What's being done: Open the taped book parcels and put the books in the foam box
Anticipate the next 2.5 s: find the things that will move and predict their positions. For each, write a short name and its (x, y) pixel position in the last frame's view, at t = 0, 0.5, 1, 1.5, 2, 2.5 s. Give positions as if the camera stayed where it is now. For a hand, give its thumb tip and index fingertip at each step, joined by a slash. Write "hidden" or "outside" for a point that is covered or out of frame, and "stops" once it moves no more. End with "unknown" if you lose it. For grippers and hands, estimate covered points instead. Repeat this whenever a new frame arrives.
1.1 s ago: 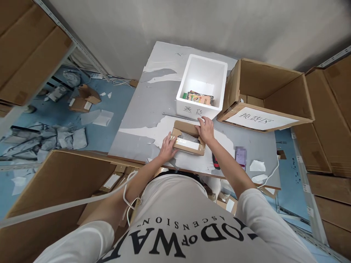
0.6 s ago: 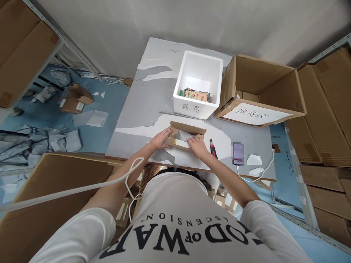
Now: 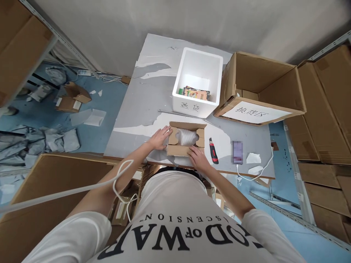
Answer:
left hand: (166, 146)/(172, 131) (184, 143)/(180, 144) (180, 148)/(172, 128) (178, 154)/(171, 127) (178, 152)/(168, 128) (180, 151)/(168, 130)
right hand: (192, 157)/(188, 153) (190, 141)/(189, 143) (196, 153)/(205, 131) (202, 149)/(203, 134) (184, 140)/(189, 133) (180, 136)/(183, 133)

